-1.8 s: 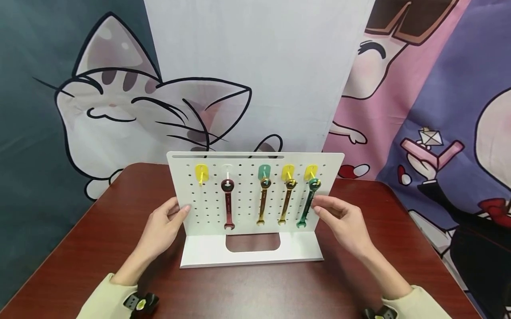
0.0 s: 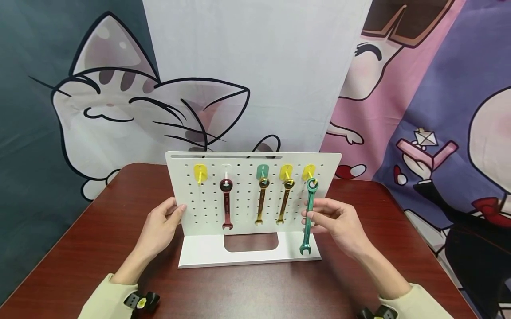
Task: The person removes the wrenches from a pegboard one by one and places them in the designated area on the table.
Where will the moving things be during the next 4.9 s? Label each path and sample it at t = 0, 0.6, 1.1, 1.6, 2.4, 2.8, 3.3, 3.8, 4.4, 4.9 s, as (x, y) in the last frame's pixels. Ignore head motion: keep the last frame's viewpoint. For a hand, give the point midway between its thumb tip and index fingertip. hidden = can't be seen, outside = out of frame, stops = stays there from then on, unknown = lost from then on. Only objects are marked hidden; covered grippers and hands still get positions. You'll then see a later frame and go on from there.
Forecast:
green combination wrench: (309, 216) (310, 221) (313, 218) (320, 215) (334, 217) (338, 220) (339, 224) (340, 227) (343, 229) (347, 231)
right hand: (306, 211) (307, 213) (309, 209) (317, 205) (333, 208) (336, 211) (336, 216) (336, 217) (340, 220) (343, 222)

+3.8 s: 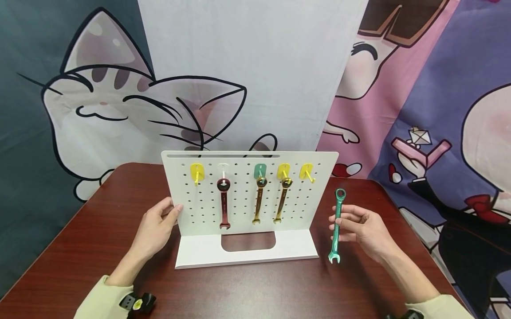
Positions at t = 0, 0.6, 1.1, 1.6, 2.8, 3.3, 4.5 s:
green combination wrench: (337, 225) (340, 228) (344, 229) (348, 231) (357, 233) (360, 233) (366, 235)
right hand: (334, 216) (337, 219) (340, 220) (345, 221) (353, 222) (357, 222) (360, 224)

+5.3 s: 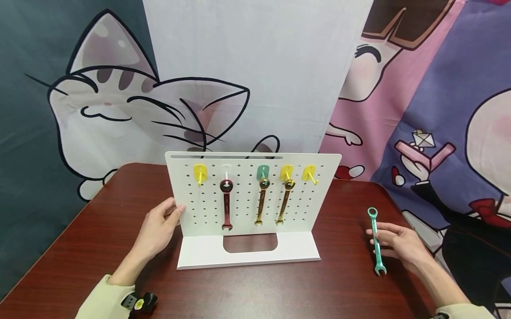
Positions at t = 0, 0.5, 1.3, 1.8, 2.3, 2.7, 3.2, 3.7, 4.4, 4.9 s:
green combination wrench: (376, 240) (383, 242) (387, 248) stops
right hand: (370, 231) (377, 233) (377, 236) (379, 237) (378, 237) (378, 237) (380, 237) stops

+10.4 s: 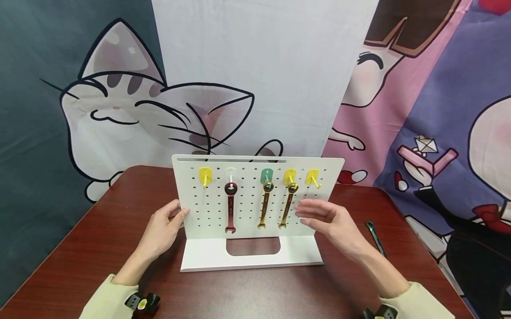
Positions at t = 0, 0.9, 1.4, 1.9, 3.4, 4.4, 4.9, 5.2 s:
gold combination wrench: (287, 206) (287, 206) (288, 207) (289, 213) (291, 217) (292, 222) stops
right hand: (301, 213) (289, 210) (285, 211) (286, 213) stops

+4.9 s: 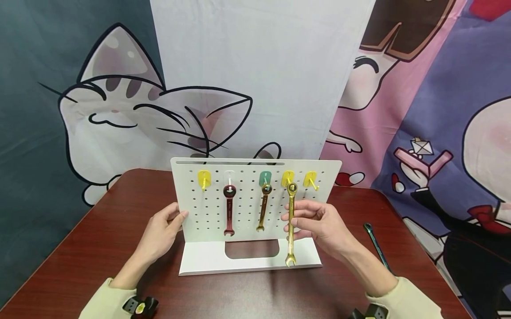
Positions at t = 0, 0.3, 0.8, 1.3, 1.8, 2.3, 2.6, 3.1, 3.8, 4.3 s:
gold combination wrench: (291, 224) (292, 225) (293, 226) (296, 227) (298, 225) (303, 226) (306, 228) (307, 231) (311, 234) (317, 236)
right hand: (286, 218) (287, 217) (288, 217) (291, 215) (294, 214) (300, 216) (302, 218) (304, 221) (308, 226) (314, 228)

